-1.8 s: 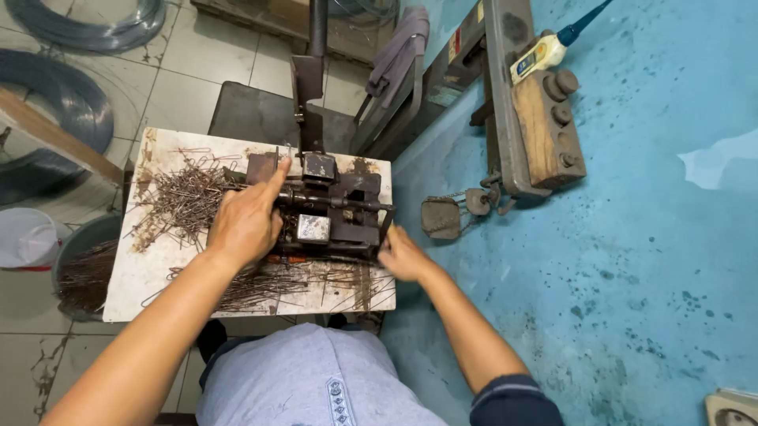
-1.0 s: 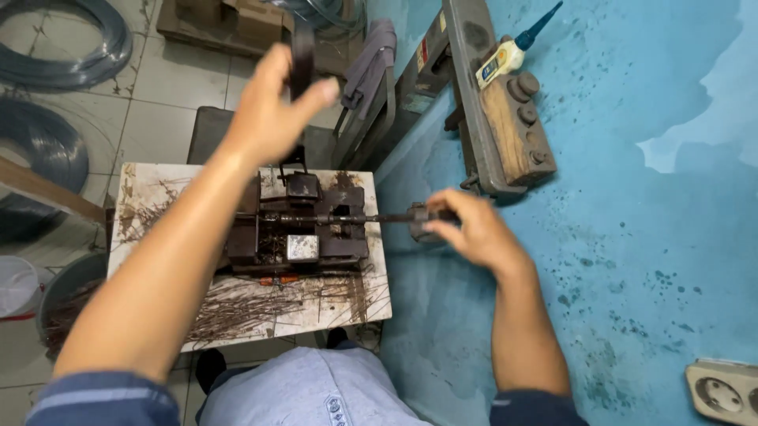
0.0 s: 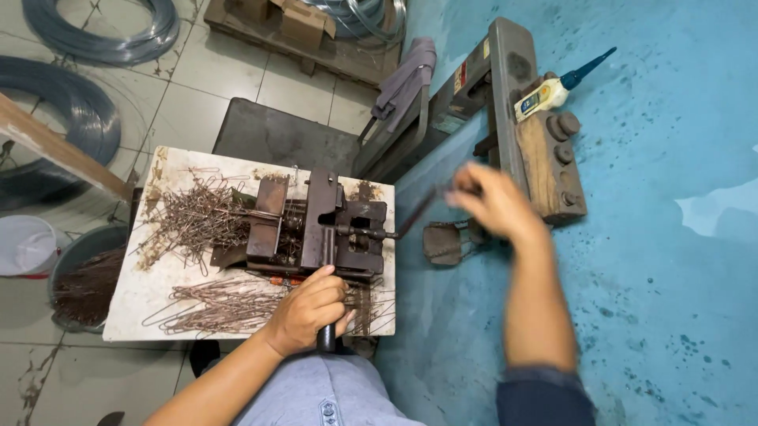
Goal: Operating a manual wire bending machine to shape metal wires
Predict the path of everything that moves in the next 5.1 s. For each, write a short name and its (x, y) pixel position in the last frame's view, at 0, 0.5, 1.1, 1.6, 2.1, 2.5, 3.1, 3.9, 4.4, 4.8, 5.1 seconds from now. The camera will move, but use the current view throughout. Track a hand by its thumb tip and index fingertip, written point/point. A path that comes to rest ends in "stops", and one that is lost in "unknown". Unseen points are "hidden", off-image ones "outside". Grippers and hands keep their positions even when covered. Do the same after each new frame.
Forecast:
clamp lever with black handle: (328, 251) (328, 254) (327, 252) (326, 252) (330, 249) (328, 249) (339, 123) (328, 98) stops
metal crank handle: (418, 212) (399, 269) (379, 268) (383, 241) (402, 199) (385, 262) (421, 298) (411, 272) (412, 292) (400, 300) (382, 270)
hairpin-shaped copper wire: (261, 215) (261, 215) (261, 215) (261, 215) (261, 215) (261, 215) hidden hidden hidden hidden (188, 249)
left hand: (354, 309)/(334, 318) (350, 307)/(329, 318) (349, 308)/(337, 310) (350, 310)/(336, 313) (351, 308)/(338, 313) (355, 310)/(339, 309) (353, 133)/(333, 116) (289, 226)/(287, 229) (286, 232)/(282, 239) (295, 235)/(303, 211) (194, 255)/(187, 245)
right hand: (449, 199)/(457, 190) (434, 307)/(431, 294) (409, 328)/(408, 319) (392, 268)/(393, 267) (425, 172)/(429, 162) (380, 296)/(387, 294) (410, 327)/(429, 329) (396, 300)/(406, 316) (403, 316)/(413, 331) (399, 320)/(410, 317) (379, 296)/(395, 266)

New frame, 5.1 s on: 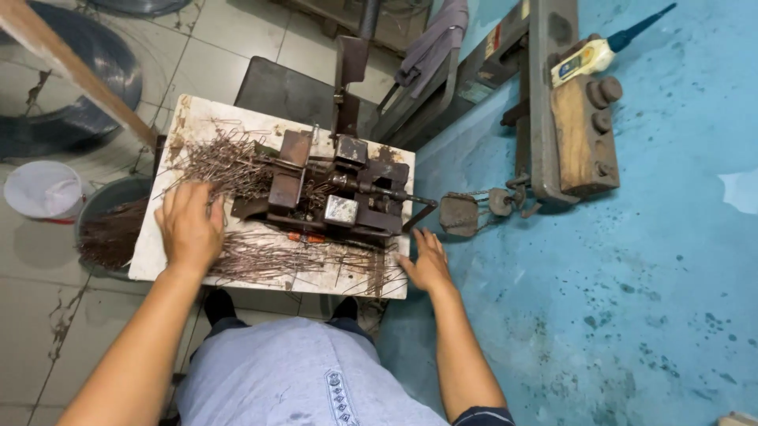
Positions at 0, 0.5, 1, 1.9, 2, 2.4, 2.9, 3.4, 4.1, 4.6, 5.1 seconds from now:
hairpin-shaped copper wire: hidden (266, 250) (279, 242) (266, 219) (267, 218) (296, 190) (321, 174) stops
left hand: (220, 200)/(214, 189) (205, 245)/(203, 237) (203, 222)/(200, 219) (211, 185)/(215, 170) (219, 180)/(224, 170) (262, 174)/(262, 160) (288, 185)/(292, 171) (309, 203)/(311, 176) (305, 200)/(310, 187) (306, 203)/(311, 181) (309, 201)/(315, 183)
right hand: (397, 259)/(414, 231) (360, 276)/(369, 257) (369, 274)/(375, 258) (317, 255)/(325, 242) (314, 252)/(317, 229) (349, 221)/(344, 216) (357, 181)/(355, 180) (346, 181)/(345, 180) (405, 233)/(408, 221) (409, 220)/(409, 220) (413, 210)/(412, 203)

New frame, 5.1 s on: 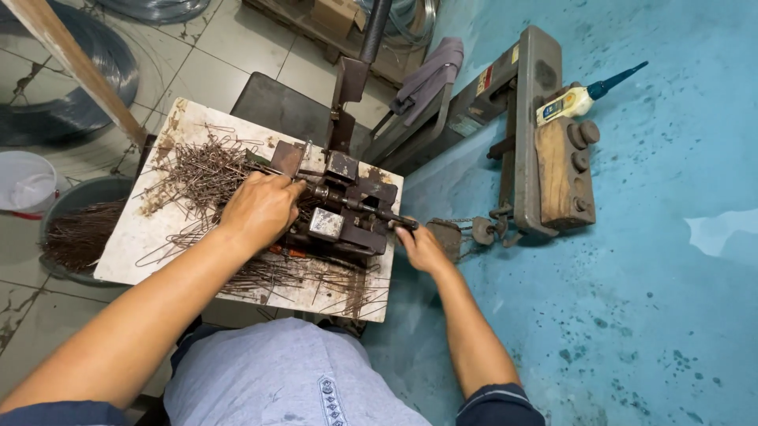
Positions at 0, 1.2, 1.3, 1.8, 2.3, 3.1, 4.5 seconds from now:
clamp lever with black handle: (360, 69) (360, 69) (360, 69) (360, 69) (364, 58) (334, 216) (336, 220)
metal crank handle: (406, 225) (401, 255) (400, 237) (395, 237) (405, 259) (398, 218) (396, 215)
hairpin-shaped copper wire: (309, 186) hidden hidden hidden hidden (277, 173) (277, 173)
left hand: (293, 208)/(302, 191) (287, 202)/(302, 178) (286, 204)/(302, 168) (290, 203)/(309, 167) (381, 34)/outside (351, 277)/(338, 274) (353, 274)/(339, 276)
right hand: (397, 228)/(396, 222) (393, 237)/(411, 267) (391, 231)/(394, 255) (393, 255)/(391, 234) (393, 307)/(405, 306) (391, 234)/(386, 228) (407, 233)/(405, 223)

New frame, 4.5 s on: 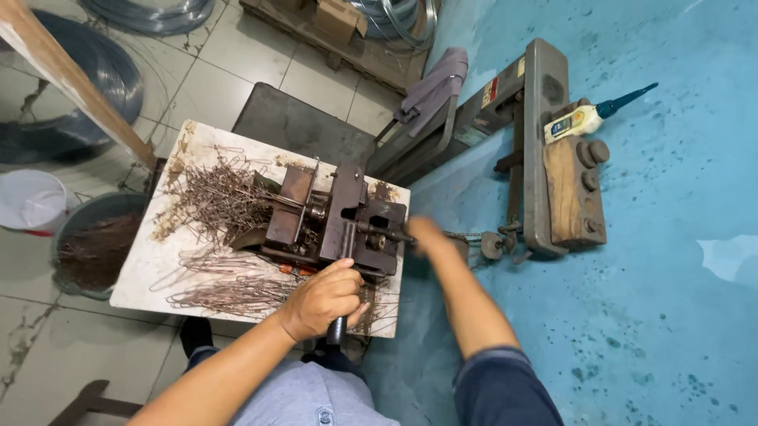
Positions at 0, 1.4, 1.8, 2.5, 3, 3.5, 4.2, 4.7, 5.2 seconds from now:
clamp lever with black handle: (347, 246) (349, 241) (359, 221) (366, 100) stops
metal crank handle: (405, 235) (427, 201) (455, 266) (453, 299) (449, 302) (452, 303) (402, 253) stops
hairpin-shaped copper wire: (282, 200) (282, 200) (282, 200) (282, 200) hidden hidden (206, 207) hidden hidden
left hand: (367, 305)/(352, 307) (367, 300)/(355, 301) (396, 257)/(375, 261) (369, 134)/(369, 84) (319, 219)/(324, 214) (324, 203)/(315, 202) (210, 213)/(208, 201) (216, 264)/(210, 253) (197, 274)/(198, 264)
right hand: (415, 248)/(413, 238) (441, 174)/(444, 165) (474, 295)/(472, 275) (425, 334)/(429, 323) (427, 337)/(427, 324) (429, 339)/(428, 326) (390, 319)/(393, 296) (356, 320)/(357, 301) (358, 324)/(360, 306)

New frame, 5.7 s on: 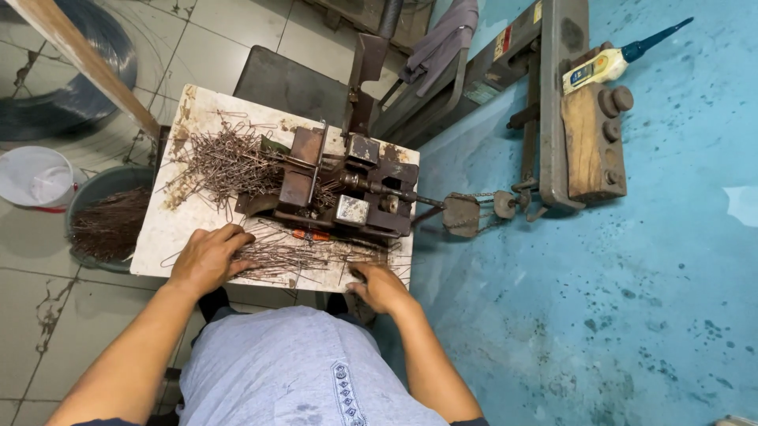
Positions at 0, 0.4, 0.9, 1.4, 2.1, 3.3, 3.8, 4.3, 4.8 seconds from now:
hairpin-shaped copper wire: hidden (292, 254) (290, 246) (306, 238) (331, 213) (336, 178) (329, 169) (330, 171) hidden
left hand: (248, 267)/(249, 242) (248, 256)/(239, 232) (243, 231)/(241, 212) (291, 220)/(288, 217) (314, 213)/(300, 198) (331, 188)/(324, 177) (313, 187)/(319, 180) (313, 184)/(322, 178) (313, 199)/(336, 159)
right hand: (351, 286)/(351, 270) (350, 288)/(349, 271) (343, 284)/(341, 266) (325, 259)/(317, 260) (375, 236)/(374, 231) (353, 210)/(352, 210) (451, 229)/(464, 206) (411, 210)/(415, 210) (410, 222)/(418, 186)

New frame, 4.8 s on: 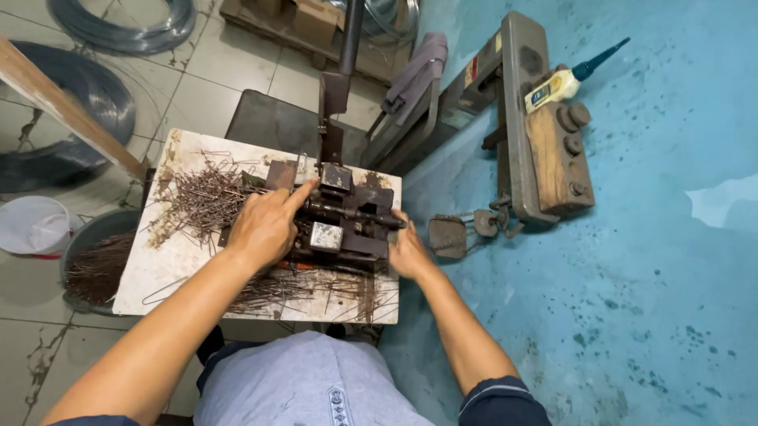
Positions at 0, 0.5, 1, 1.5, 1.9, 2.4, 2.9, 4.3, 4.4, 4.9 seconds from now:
clamp lever with black handle: (340, 82) (343, 78) (346, 197) (335, 231) (335, 230) (335, 229) (338, 229) (336, 229) (336, 228) (356, 173)
metal crank handle: (394, 225) (403, 254) (445, 168) (391, 229) (361, 108) (385, 223) (372, 216) (386, 211) (380, 212) (420, 212)
left hand: (285, 226)/(306, 187) (350, 52)/(328, 13) (388, 221)/(365, 220) (355, 295)/(343, 294) (357, 291)/(344, 293) (355, 283)/(337, 295) (356, 280)/(338, 292) (357, 279)/(338, 290) (358, 286)/(345, 289) (391, 157)/(363, 148)
right hand: (389, 244)/(394, 209) (397, 304)/(396, 278) (459, 188)/(466, 176) (389, 273)/(391, 264) (465, 211)/(462, 197) (420, 315)/(428, 305) (399, 281)/(399, 295) (390, 261)/(396, 264) (392, 280)/(393, 274) (442, 269)/(456, 298)

